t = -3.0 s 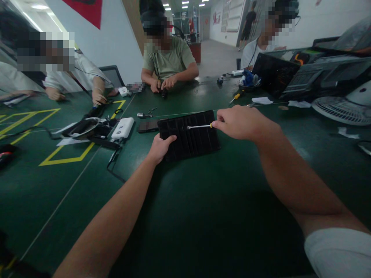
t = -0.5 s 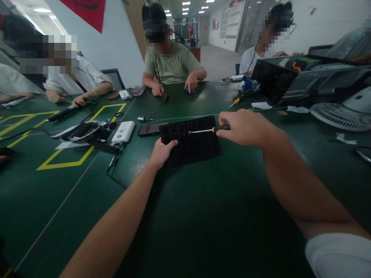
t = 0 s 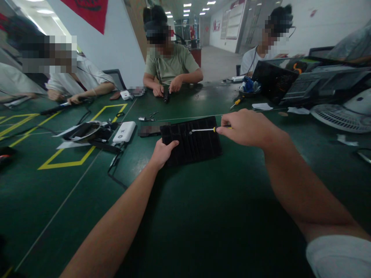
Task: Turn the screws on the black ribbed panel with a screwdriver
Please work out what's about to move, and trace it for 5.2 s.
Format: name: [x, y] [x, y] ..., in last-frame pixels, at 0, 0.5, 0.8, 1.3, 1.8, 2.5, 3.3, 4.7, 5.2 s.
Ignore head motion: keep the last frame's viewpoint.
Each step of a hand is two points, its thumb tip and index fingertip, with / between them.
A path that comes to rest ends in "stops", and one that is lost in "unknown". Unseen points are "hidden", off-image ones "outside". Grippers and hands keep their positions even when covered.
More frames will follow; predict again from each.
yellow and black screwdriver: [215, 129] [214, 130] [213, 131] [212, 128] [215, 126] [219, 126] [219, 125] [219, 120] [218, 120]
black ribbed panel: [191, 141] [191, 141] [191, 141] [192, 140] [195, 139] [198, 137] stops
left hand: [180, 142]/[176, 138] [179, 141]/[176, 138] [180, 142]/[176, 138] [180, 141]/[176, 138] [184, 140]/[180, 134] [187, 138]/[183, 135] stops
right hand: [217, 128]/[223, 130] [216, 130]/[222, 131] [215, 130]/[222, 132] [222, 131]/[220, 126] [224, 129]/[222, 124] [227, 129]/[225, 125] [227, 128]/[226, 125] [225, 119]/[224, 117] [228, 120]/[223, 116]

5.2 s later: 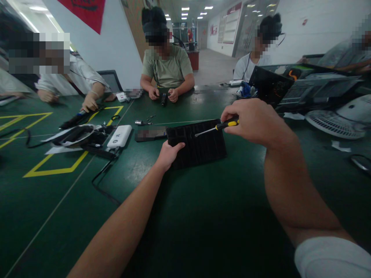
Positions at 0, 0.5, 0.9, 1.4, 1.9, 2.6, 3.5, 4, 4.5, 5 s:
right hand: [228, 128]/[222, 124] [225, 127]/[221, 124] [227, 128]/[223, 124] [226, 130]/[226, 125] [224, 128]/[226, 126] [223, 134]/[226, 128] [221, 131]/[226, 131] [224, 130]/[225, 127] stops

